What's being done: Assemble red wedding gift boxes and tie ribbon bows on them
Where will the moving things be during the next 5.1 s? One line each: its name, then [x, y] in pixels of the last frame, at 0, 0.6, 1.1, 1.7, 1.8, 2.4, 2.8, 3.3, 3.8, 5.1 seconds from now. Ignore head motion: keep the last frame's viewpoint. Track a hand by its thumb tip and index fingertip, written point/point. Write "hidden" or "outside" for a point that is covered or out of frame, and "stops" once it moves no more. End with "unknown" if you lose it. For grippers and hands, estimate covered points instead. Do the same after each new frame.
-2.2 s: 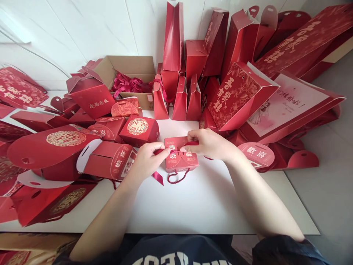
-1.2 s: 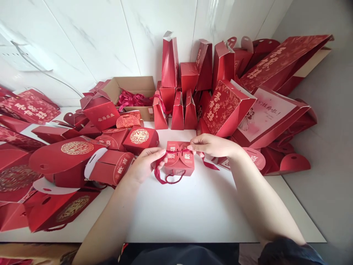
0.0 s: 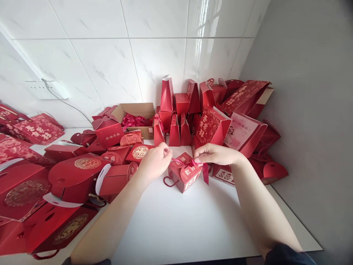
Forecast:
red satin ribbon: [186, 164] [187, 160] [185, 162] [182, 163] [184, 162] [183, 160] [181, 159] [185, 161] [182, 155] [182, 155]
left hand: [172, 152]/[171, 155] [179, 158]/[180, 164] [182, 159]/[176, 166] [173, 155]/[169, 167] [175, 158]/[173, 167] [182, 158]/[182, 157] [178, 153]/[181, 154] [185, 158]/[187, 160] [180, 151]/[180, 153] [184, 154]/[186, 150]
right hand: [196, 161]/[198, 166] [201, 159]/[208, 164] [190, 160]/[195, 164] [190, 159]/[199, 165] [190, 159]/[198, 165] [191, 158]/[197, 166] [192, 156]/[197, 163] [191, 156]/[196, 163] [195, 151]/[196, 156] [186, 153]/[178, 150]

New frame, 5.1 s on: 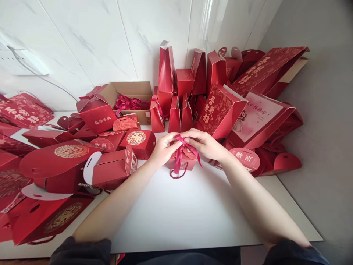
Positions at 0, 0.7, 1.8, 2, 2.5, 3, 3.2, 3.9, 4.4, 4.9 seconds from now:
left hand: [183, 142]/[186, 138] [186, 144]/[185, 145] [180, 138]/[169, 151] [180, 150]/[171, 152] [181, 150]/[174, 158] [181, 140]/[174, 148] [179, 141]/[172, 149] [186, 142]/[188, 141] [184, 139]/[184, 144] [181, 136]/[180, 140]
right hand: [186, 141]/[177, 138] [188, 147]/[176, 144] [193, 137]/[192, 145] [187, 145]/[196, 151] [188, 149]/[193, 150] [191, 139]/[196, 143] [191, 140]/[198, 144] [190, 142]/[198, 146] [187, 143]/[200, 149] [191, 140]/[195, 148]

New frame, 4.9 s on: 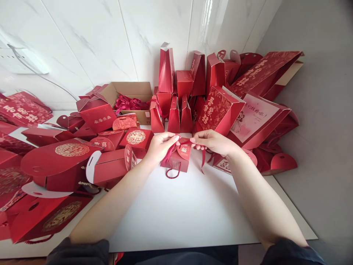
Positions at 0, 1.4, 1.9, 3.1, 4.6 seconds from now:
left hand: [181, 136]/[180, 140] [185, 144]/[186, 146] [183, 141]/[178, 144] [185, 147]/[182, 144] [177, 152]/[170, 150]
right hand: [190, 140]/[194, 147] [185, 147]/[187, 144] [186, 146]/[186, 142] [188, 149]/[185, 151] [189, 143]/[197, 149]

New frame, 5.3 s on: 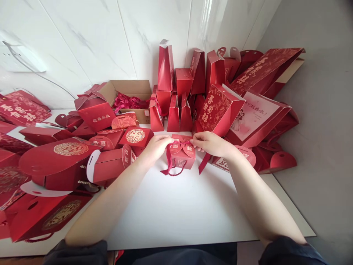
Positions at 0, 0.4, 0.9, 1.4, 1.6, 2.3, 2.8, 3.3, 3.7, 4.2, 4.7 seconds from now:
left hand: [176, 141]/[168, 147] [181, 140]/[181, 148] [185, 143]/[181, 150] [183, 143]/[185, 145] [183, 144]/[185, 144] [183, 141]/[184, 147] [183, 143]/[180, 151] [182, 140]/[177, 146] [182, 141]/[176, 147] [181, 140]/[173, 147] [181, 138]/[176, 147]
right hand: [190, 141]/[197, 147] [192, 140]/[198, 146] [188, 142]/[193, 148] [189, 143]/[183, 143] [185, 146]/[178, 144] [188, 148]/[186, 146] [186, 143]/[185, 147] [189, 142]/[189, 144] [184, 142]/[182, 145] [184, 142]/[184, 144] [183, 145]/[182, 147]

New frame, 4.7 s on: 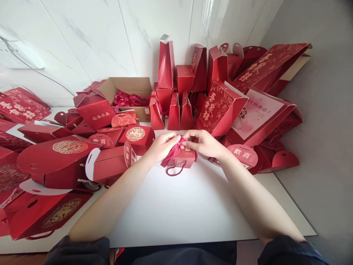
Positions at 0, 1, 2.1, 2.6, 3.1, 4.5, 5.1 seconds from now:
left hand: [181, 136]/[177, 146] [186, 142]/[182, 144] [183, 139]/[184, 145] [182, 138]/[181, 145] [182, 144]/[187, 145] [183, 138]/[179, 148] [181, 137]/[183, 143]
right hand: [183, 144]/[182, 145] [183, 144]/[185, 143] [184, 138]/[184, 136] [184, 144]/[187, 138] [184, 144]/[185, 141] [187, 137]/[188, 139] [182, 146]/[184, 142]

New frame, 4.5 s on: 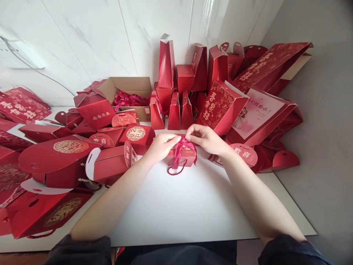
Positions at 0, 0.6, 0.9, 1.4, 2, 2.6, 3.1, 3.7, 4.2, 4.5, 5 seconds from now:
red satin ribbon: [182, 143] [180, 143] [179, 145] [176, 143] [185, 146] [182, 153] [180, 152] [179, 152] [179, 151] [180, 150] [177, 148]
left hand: [183, 137]/[179, 148] [182, 137]/[183, 143] [181, 136]/[182, 144] [185, 144]/[185, 141] [177, 142]/[182, 145] [173, 146]/[176, 148] [174, 149]/[166, 153] [172, 146]/[167, 154] [168, 148]/[164, 156] [165, 150]/[162, 157] [163, 149]/[162, 155]
right hand: [187, 137]/[188, 139] [182, 146]/[184, 141] [186, 141]/[185, 144] [189, 143]/[179, 145] [186, 139]/[182, 142] [181, 146]/[179, 150] [179, 147]/[178, 148] [181, 148]/[181, 151] [184, 147]/[185, 150] [188, 146]/[190, 149] [191, 144]/[193, 146]

